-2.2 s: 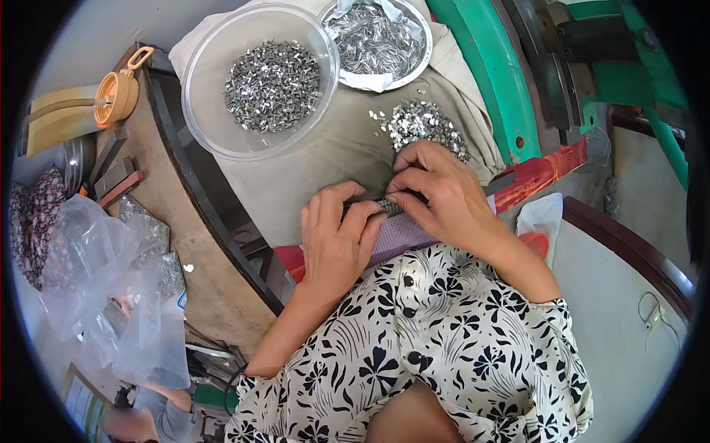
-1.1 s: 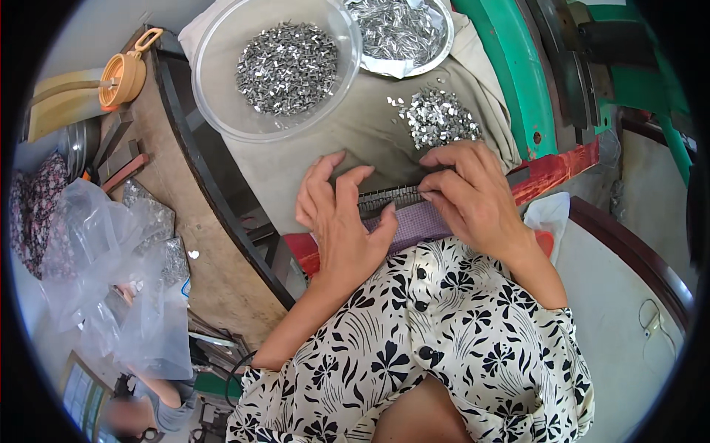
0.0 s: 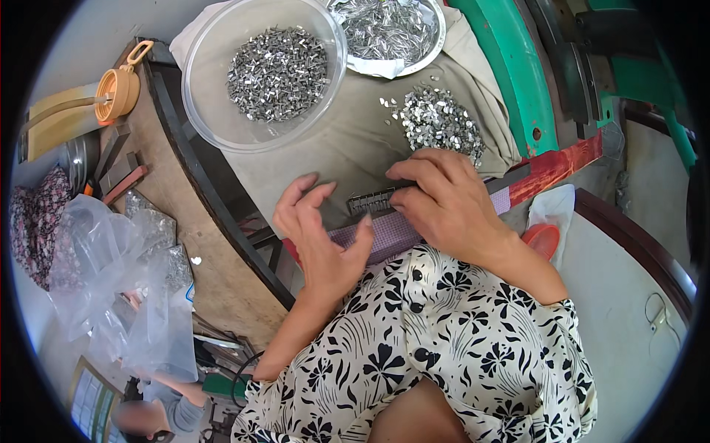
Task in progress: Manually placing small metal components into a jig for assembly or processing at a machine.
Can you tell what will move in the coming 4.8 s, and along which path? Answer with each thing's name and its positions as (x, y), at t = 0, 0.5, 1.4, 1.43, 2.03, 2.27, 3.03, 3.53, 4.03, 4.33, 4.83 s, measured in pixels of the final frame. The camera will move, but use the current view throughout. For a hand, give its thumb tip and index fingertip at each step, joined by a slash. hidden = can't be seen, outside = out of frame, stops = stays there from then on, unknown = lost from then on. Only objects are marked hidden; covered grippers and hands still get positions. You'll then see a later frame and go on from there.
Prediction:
slotted metal jig bar: (383, 200) (386, 199) (387, 204) (387, 202) (393, 198) (396, 199) (387, 203) (382, 217) (383, 221) (366, 233) (386, 205)
left hand: (361, 221)/(328, 184) (359, 226)/(343, 207) (352, 233)/(343, 219) (352, 232)/(342, 217) (381, 212)/(378, 204) (384, 215)/(376, 202) (358, 230)/(339, 215) (360, 241)/(345, 230) (359, 245)/(345, 235) (359, 246)/(345, 238) (353, 230)/(339, 216)
right hand: (406, 210)/(404, 200) (414, 208)/(404, 196) (398, 168)/(394, 158) (402, 166)/(398, 156) (422, 165)/(423, 159) (413, 174)/(414, 169) (410, 180)/(408, 173) (403, 185)/(407, 182) (380, 192)/(379, 185) (373, 206)/(375, 199) (419, 154)/(427, 148)

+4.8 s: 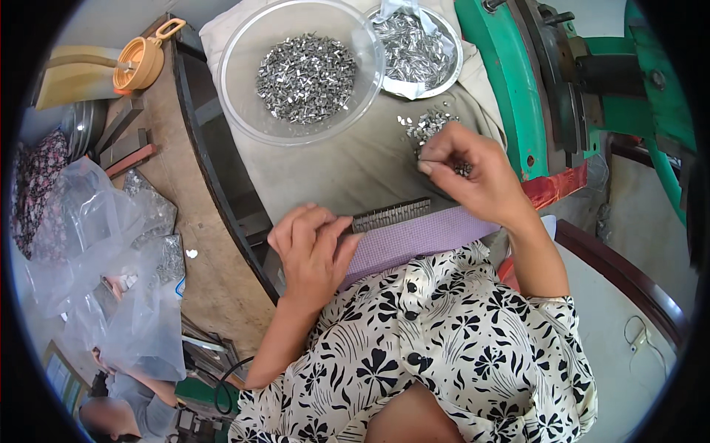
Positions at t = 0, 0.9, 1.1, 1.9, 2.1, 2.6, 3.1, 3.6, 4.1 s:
left hand: (354, 238)/(343, 223) (362, 234)/(368, 213) (360, 235)/(368, 215) (344, 211)/(350, 188) (336, 192)/(339, 162) (405, 71)/(408, 31) (431, 46)/(425, 33) (416, 41)/(411, 39) (388, 90)/(402, 61)
right hand: (426, 171)/(434, 165) (412, 201)/(415, 194) (410, 203)/(415, 196) (397, 68)/(391, 57) (390, 68)/(384, 61) (415, 55)/(410, 54) (441, 33)/(426, 37) (434, 38)/(418, 42) (433, 125)/(436, 118)

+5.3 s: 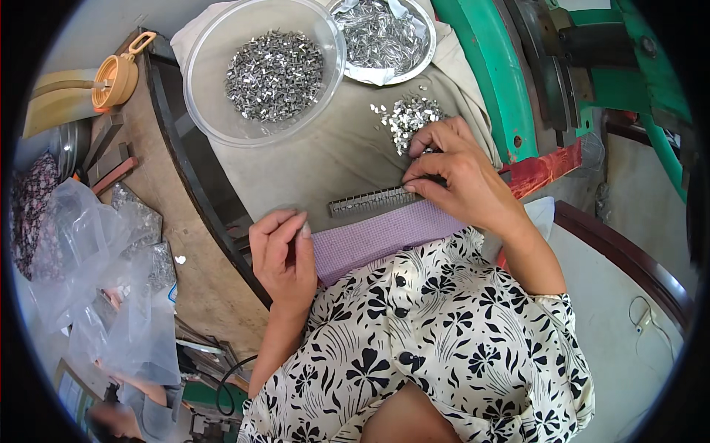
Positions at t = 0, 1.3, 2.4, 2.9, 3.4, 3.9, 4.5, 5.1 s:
slotted metal jig bar: (372, 200) (373, 200) (364, 201) (368, 198) (369, 218) (374, 218) (393, 215) (369, 215)
flat dark metal cover bar: (504, 178) (487, 186) (365, 207) (369, 206) (369, 213) (374, 215) (394, 212) (369, 212)
left hand: (301, 227)/(298, 213) (328, 232)/(327, 216) (328, 212)/(316, 218) (330, 217)/(319, 214) (334, 235)/(326, 220) (339, 235)/(337, 217) (347, 229)/(348, 211) (340, 229)/(335, 211)
right hand: (414, 190)/(413, 179) (499, 191)/(504, 172) (401, 208)/(396, 187) (404, 203)/(408, 182) (407, 218)/(408, 204) (409, 219)/(409, 202) (420, 215)/(423, 197) (402, 214)/(400, 197)

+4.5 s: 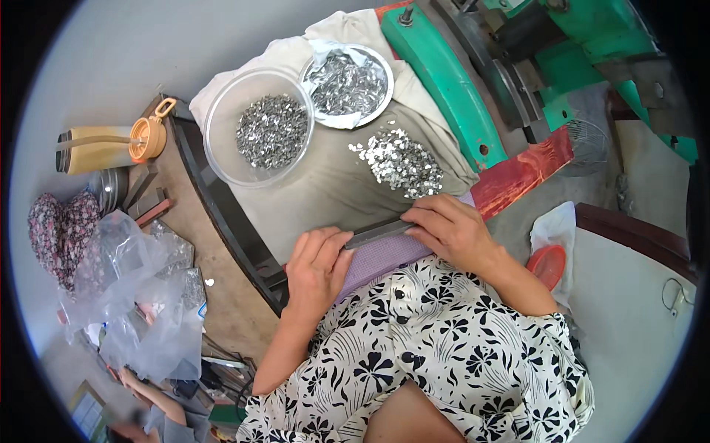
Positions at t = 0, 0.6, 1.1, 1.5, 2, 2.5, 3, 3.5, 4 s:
slotted metal jig bar: (377, 234) (364, 236) (362, 242) (371, 235) (362, 232) (361, 231) (381, 227) (429, 205) (536, 132)
flat dark metal cover bar: (377, 230) (364, 233) (361, 240) (370, 232) (361, 229) (360, 226) (380, 223) (430, 200) (542, 133)
left hand: (347, 252)/(344, 236) (343, 254)/(336, 238) (349, 254)/(341, 240) (351, 251)/(343, 237) (360, 242)/(353, 226) (360, 240)/(354, 227) (359, 242)/(354, 228) (393, 215)/(399, 194) (522, 118)/(522, 111)
right hand: (409, 233)/(407, 216) (395, 234)/(389, 219) (351, 229)/(350, 223) (373, 204)/(371, 198) (375, 233)/(369, 226) (368, 237)/(364, 230) (413, 228)/(405, 206) (464, 214)/(465, 193) (542, 172)/(553, 160)

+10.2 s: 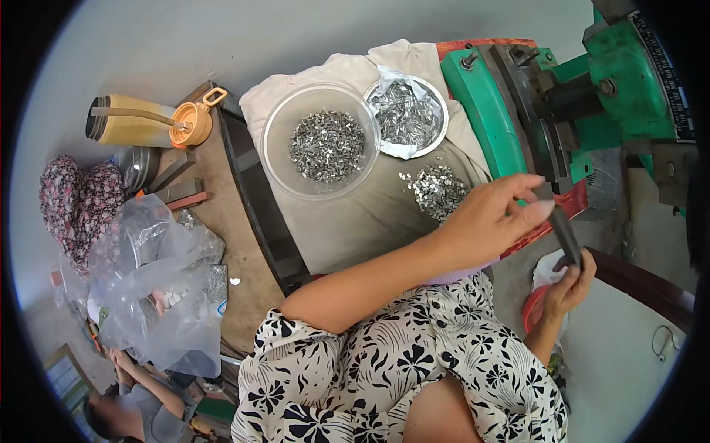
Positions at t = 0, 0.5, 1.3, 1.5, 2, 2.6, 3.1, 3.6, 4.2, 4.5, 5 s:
slotted metal jig bar: (560, 229) (374, 118) (432, 257) (435, 258) (431, 259) (427, 260) (418, 262) (424, 263) (424, 263) (418, 265) (429, 261)
flat dark metal cover bar: (564, 227) (351, 103) (500, 233) (509, 229) stops
left hand: (539, 209)/(535, 193) (321, 130)/(324, 100) (415, 269)/(411, 258) (400, 268)/(404, 251) (402, 203)/(399, 192) (396, 264)/(395, 255) (399, 278)/(401, 268) (405, 274)/(409, 263) stops
right hand: (572, 263)/(574, 245) (408, 117)/(407, 73) (515, 229)/(523, 219) (465, 236)/(466, 220) (445, 222)/(440, 206) (417, 206)/(420, 199) (422, 272)/(423, 265) (418, 228)/(418, 218) (406, 224)/(408, 216) (423, 251)/(429, 247) (430, 222)/(427, 214)

